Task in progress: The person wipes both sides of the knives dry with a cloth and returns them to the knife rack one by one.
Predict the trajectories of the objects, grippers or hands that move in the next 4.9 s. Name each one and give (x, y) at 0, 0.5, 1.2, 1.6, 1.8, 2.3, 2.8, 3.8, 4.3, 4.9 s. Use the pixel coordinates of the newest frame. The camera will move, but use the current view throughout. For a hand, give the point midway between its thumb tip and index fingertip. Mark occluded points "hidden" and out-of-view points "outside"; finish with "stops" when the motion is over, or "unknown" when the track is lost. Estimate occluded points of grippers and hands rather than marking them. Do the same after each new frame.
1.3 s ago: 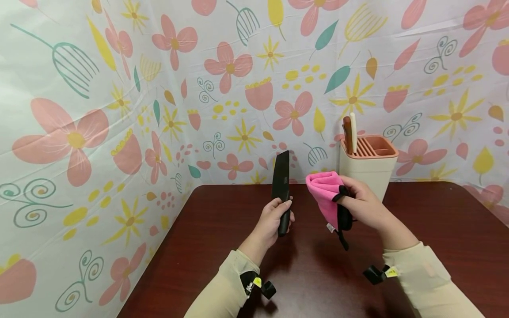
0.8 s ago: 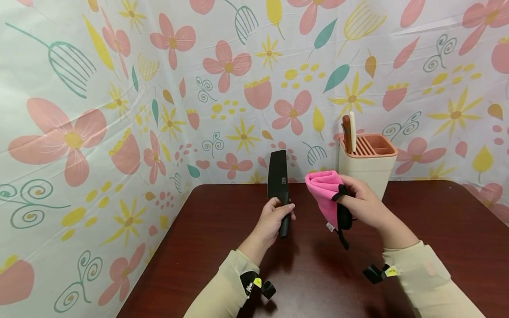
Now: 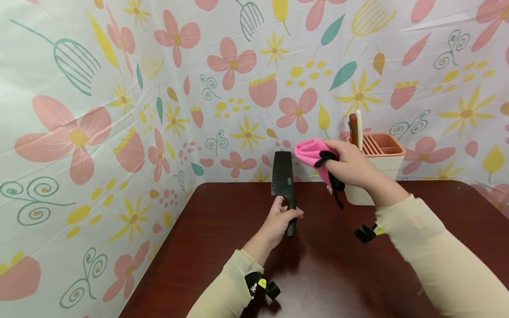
black kitchen knife: (285, 190) (293, 192) (293, 194) (292, 195) (294, 199) (293, 199) (292, 196) (293, 191) (291, 192) (293, 198)
pink cloth with black trim: (320, 162) (294, 154) (289, 163) (288, 172) (288, 180) (288, 192) (290, 196) (297, 151) (286, 163) (287, 178)
right hand: (325, 155) (303, 152) (299, 161) (298, 169) (298, 177) (299, 191) (299, 196) (304, 150) (296, 159) (296, 174)

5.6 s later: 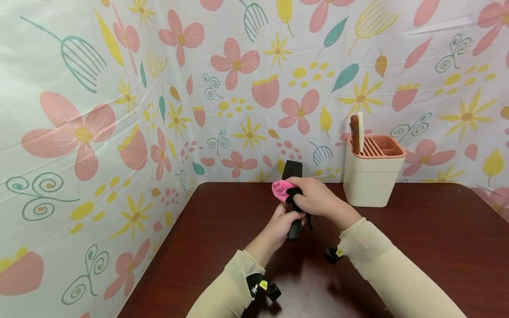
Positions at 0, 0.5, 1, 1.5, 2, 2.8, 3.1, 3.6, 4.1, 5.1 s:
black kitchen knife: (293, 196) (292, 194) (295, 196) (296, 192) (298, 194) (300, 200) (297, 198) (296, 194) (295, 194) (293, 184)
pink cloth with black trim: (287, 193) (289, 197) (305, 188) (301, 157) (297, 162) (293, 185) (294, 194) (296, 199) (319, 204) (345, 199)
left hand: (313, 209) (312, 210) (311, 209) (312, 212) (314, 213) (314, 214) (314, 212) (314, 215) (311, 216) (296, 202)
right hand: (297, 191) (297, 194) (306, 177) (308, 154) (307, 158) (302, 183) (301, 191) (303, 198) (326, 194) (355, 188)

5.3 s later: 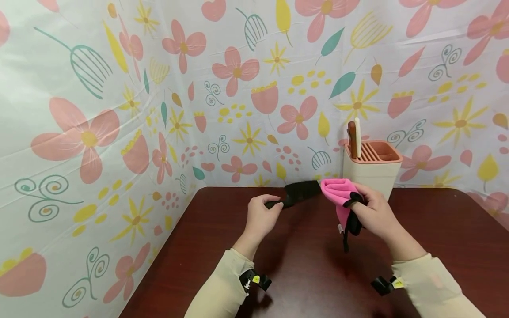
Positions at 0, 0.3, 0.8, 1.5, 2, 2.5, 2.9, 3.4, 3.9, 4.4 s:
black kitchen knife: (295, 194) (290, 199) (287, 198) (300, 177) (306, 155) (328, 121) (342, 113) (350, 108) (364, 97) (365, 109)
pink cloth with black trim: (343, 202) (345, 207) (373, 243) (395, 260) (400, 264) stops
left hand: (290, 201) (286, 194) (284, 188) (299, 159) (306, 130) (335, 98) (352, 85) (361, 76) (377, 64) (377, 76)
right hand: (354, 192) (354, 202) (379, 238) (376, 262) (393, 210) (398, 167) (390, 165) stops

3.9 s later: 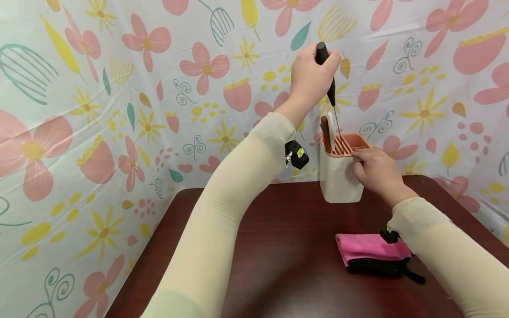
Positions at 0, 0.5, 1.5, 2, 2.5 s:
black kitchen knife: (332, 93) (333, 104) (344, 123) (343, 123) hidden
left hand: (341, 59) (343, 71) (359, 119) (355, 116) unknown

